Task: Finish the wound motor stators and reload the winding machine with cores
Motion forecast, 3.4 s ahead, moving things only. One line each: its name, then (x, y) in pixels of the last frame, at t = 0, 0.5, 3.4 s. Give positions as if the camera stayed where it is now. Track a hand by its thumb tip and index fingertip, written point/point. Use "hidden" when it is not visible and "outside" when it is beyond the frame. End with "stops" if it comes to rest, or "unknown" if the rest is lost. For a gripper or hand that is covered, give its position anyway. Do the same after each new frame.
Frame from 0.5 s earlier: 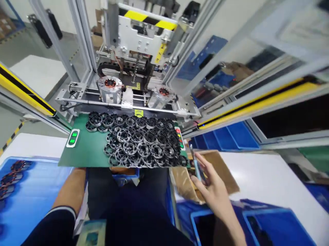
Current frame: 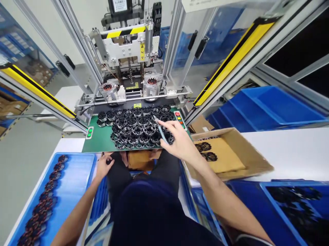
light blue handled wire cutters: (161, 131) (153, 126) (159, 126)
copper-wound motor stator: (107, 87) (107, 87) (84, 144)
copper-wound motor stator: (152, 81) (152, 81) (153, 64)
left hand: (115, 158)/(111, 160) (117, 165)/(117, 165) (90, 145)/(90, 154)
right hand: (162, 138)/(157, 120) (152, 131)/(147, 122) (149, 76)/(155, 78)

